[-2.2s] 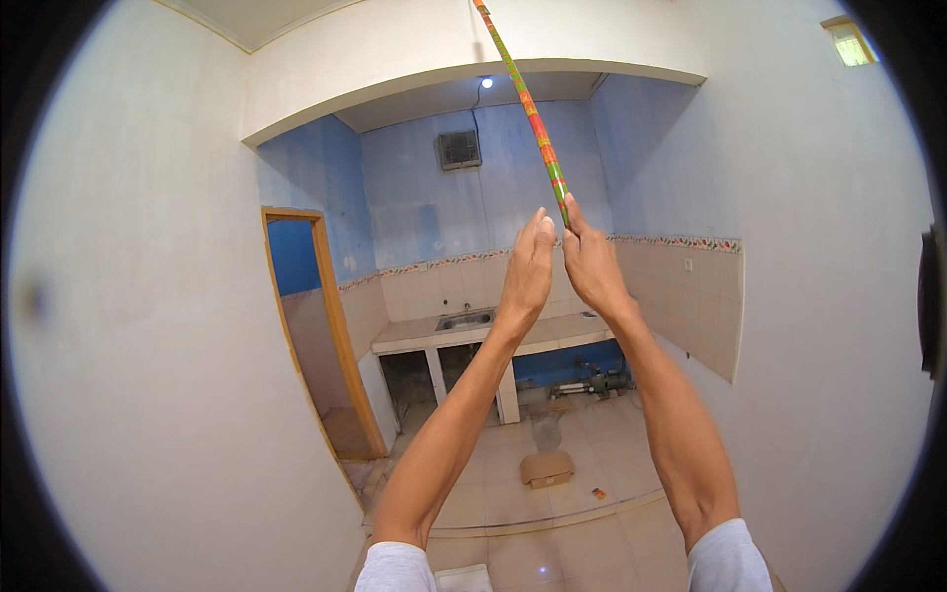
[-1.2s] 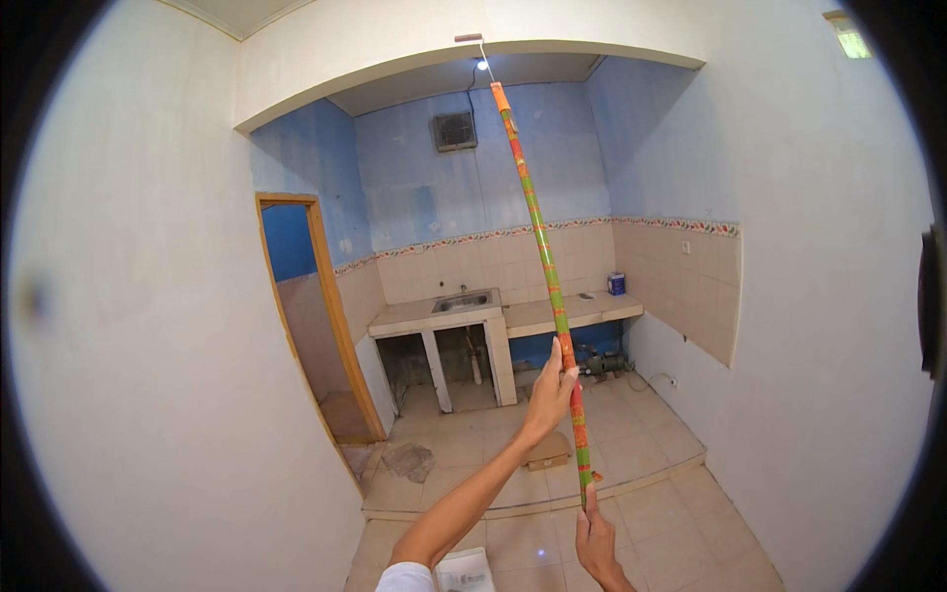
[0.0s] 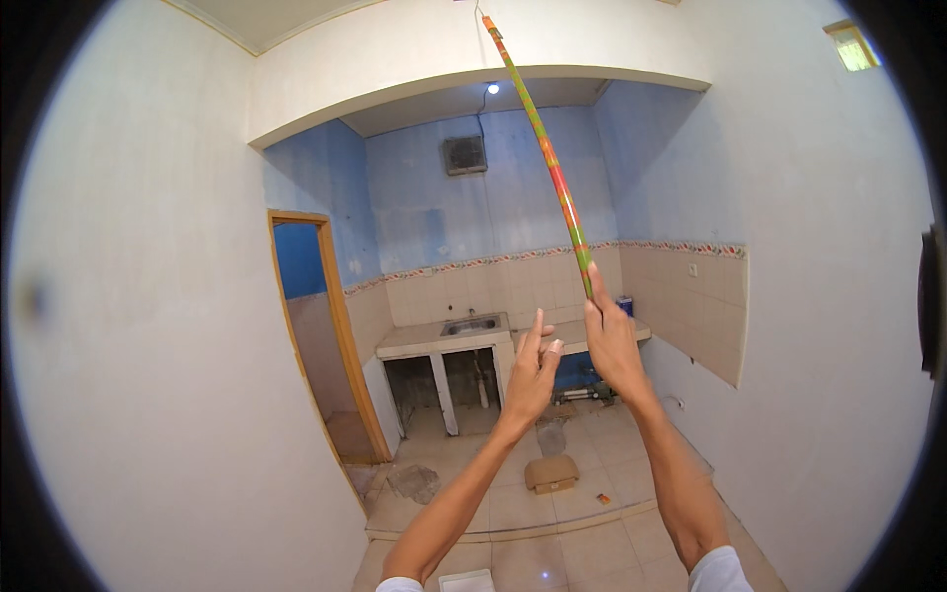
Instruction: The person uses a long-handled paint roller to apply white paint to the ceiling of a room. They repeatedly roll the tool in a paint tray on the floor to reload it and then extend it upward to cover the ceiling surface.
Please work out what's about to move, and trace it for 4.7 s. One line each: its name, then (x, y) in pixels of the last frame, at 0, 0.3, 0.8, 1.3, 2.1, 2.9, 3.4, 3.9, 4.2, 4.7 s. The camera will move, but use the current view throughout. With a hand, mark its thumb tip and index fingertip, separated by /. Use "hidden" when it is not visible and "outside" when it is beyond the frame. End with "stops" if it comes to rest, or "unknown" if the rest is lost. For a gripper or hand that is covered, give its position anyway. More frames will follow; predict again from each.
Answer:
paint roller on a long green and orange pole: (539, 129) (527, 92) (550, 223) (566, 291) (584, 252) (569, 103) (591, 100) (563, 89) (592, 112) (603, 209)
left hand: (557, 345)/(537, 313) (547, 332)/(531, 303) (574, 326)/(557, 303) (587, 374)/(572, 351) (606, 341)/(582, 314) (601, 230)/(588, 212) (599, 285)/(591, 269) (548, 303)/(545, 288) (563, 312)/(560, 297) (619, 343)/(613, 323)
right hand: (592, 305)/(597, 264) (579, 240)/(582, 204) (587, 469)/(599, 430) (593, 561)/(609, 535) (610, 510)/(624, 474) (621, 251)/(625, 215) (654, 252)/(658, 217) (610, 232)/(613, 197) (656, 266)/(656, 229) (639, 426)/(655, 385)

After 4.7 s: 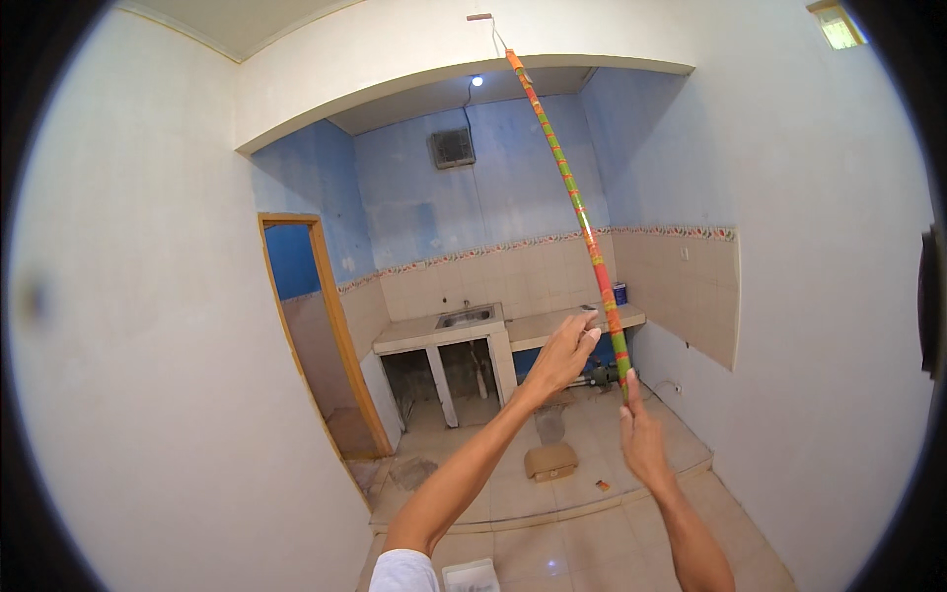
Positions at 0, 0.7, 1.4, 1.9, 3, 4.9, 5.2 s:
paint roller on a long green and orange pole: (576, 197) (528, 106) (596, 184) (615, 150) (559, 237) (560, 201) (535, 104)
left hand: (594, 329)/(590, 310) (498, 332)/(495, 312) (559, 361)/(557, 345) (544, 392)/(544, 376) (594, 338)/(570, 311) (576, 330)/(564, 310) (521, 341)/(514, 319)
right hand: (620, 411)/(634, 369) (569, 259)/(578, 219) (659, 381)/(665, 340) (700, 340)/(703, 300) (600, 473)/(617, 433) (603, 416)/(616, 369) (589, 261)/(594, 219)

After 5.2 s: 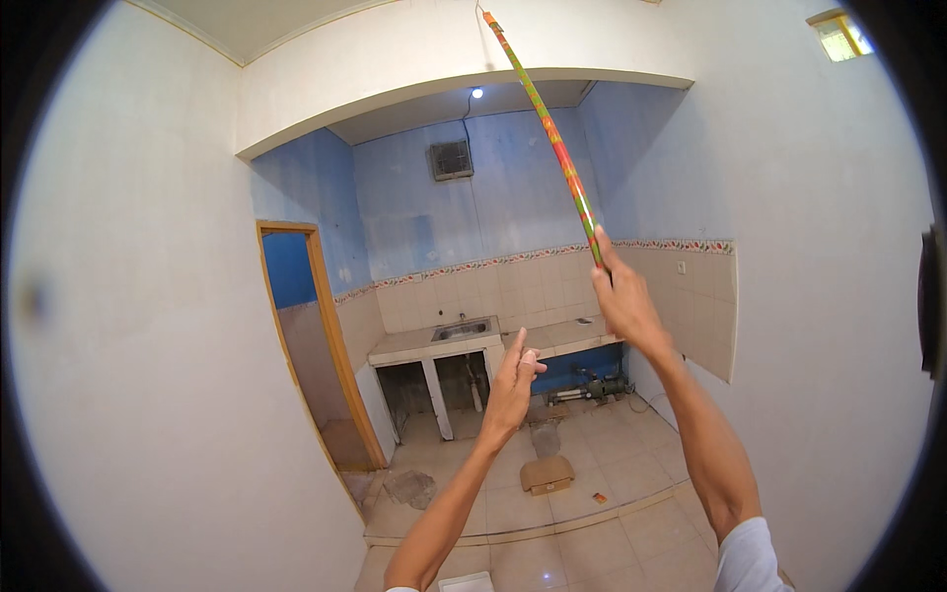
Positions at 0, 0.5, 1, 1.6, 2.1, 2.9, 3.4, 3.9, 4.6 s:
paint roller on a long green and orange pole: (545, 117) (553, 147) (581, 283) (604, 523) outside outside outside outside outside
left hand: (527, 354)/(519, 333) (558, 357)/(552, 335) (603, 362)/(608, 355) (593, 489)/(599, 490) outside outside outside outside outside
right hand: (596, 274)/(601, 233) (615, 323)/(623, 272) (624, 543)/(641, 503) outside unknown

